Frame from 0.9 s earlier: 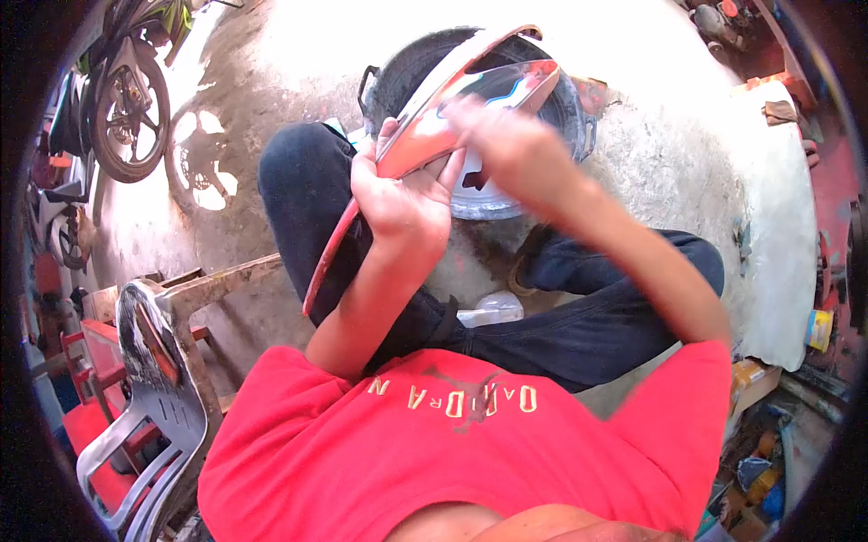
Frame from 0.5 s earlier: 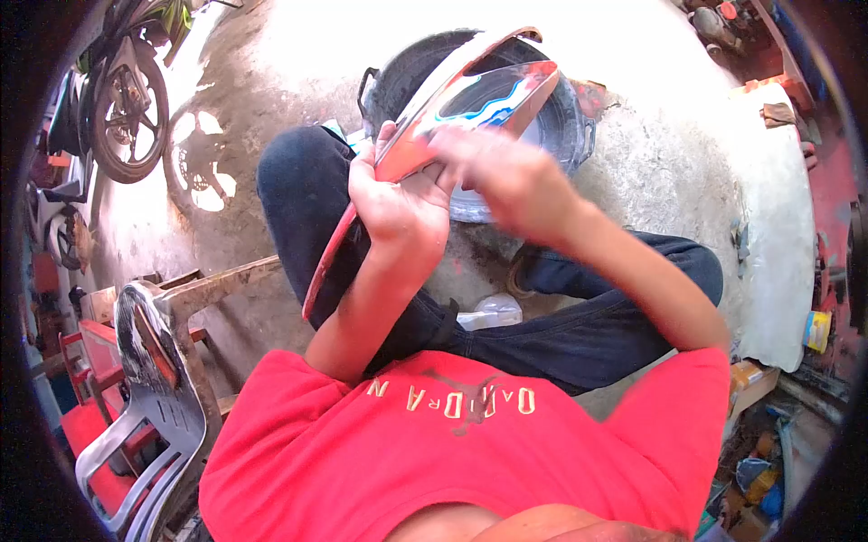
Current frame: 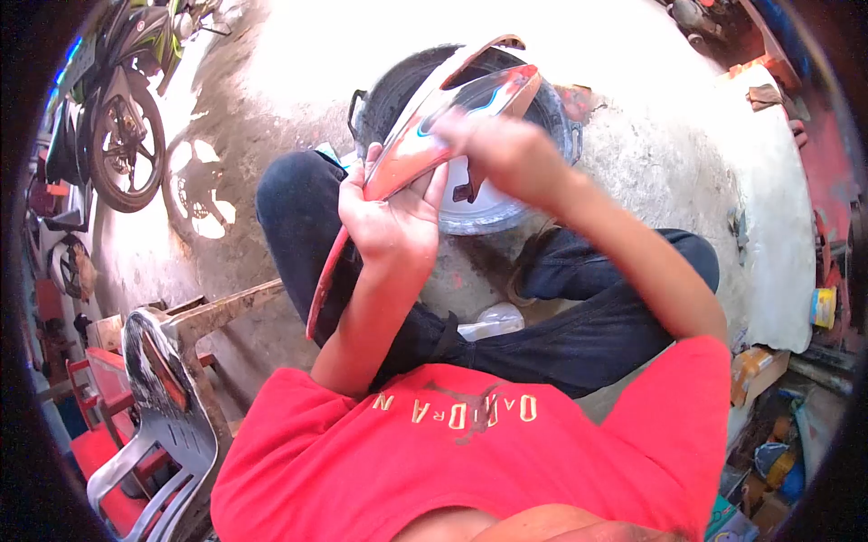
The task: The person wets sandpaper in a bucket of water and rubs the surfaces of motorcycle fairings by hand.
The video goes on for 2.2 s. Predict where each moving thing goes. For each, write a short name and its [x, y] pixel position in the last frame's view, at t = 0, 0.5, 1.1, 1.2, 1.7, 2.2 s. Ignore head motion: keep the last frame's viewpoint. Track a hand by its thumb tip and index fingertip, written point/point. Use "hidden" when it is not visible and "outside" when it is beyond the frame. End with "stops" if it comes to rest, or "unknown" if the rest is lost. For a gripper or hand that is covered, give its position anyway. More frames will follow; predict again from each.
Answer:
small piece of sandpaper: [439, 123] [471, 90] [503, 81] [458, 99] [385, 167] hidden
left hand: [358, 163]/[382, 140] [370, 163]/[388, 138] [368, 164]/[392, 142] [365, 165]/[389, 141] [356, 166]/[384, 141] [360, 164]/[405, 137]
right hand: [473, 153]/[441, 128] [496, 114]/[473, 94] [507, 95]/[493, 78] [477, 129]/[454, 107] [442, 190]/[409, 163] [469, 131]/[451, 99]

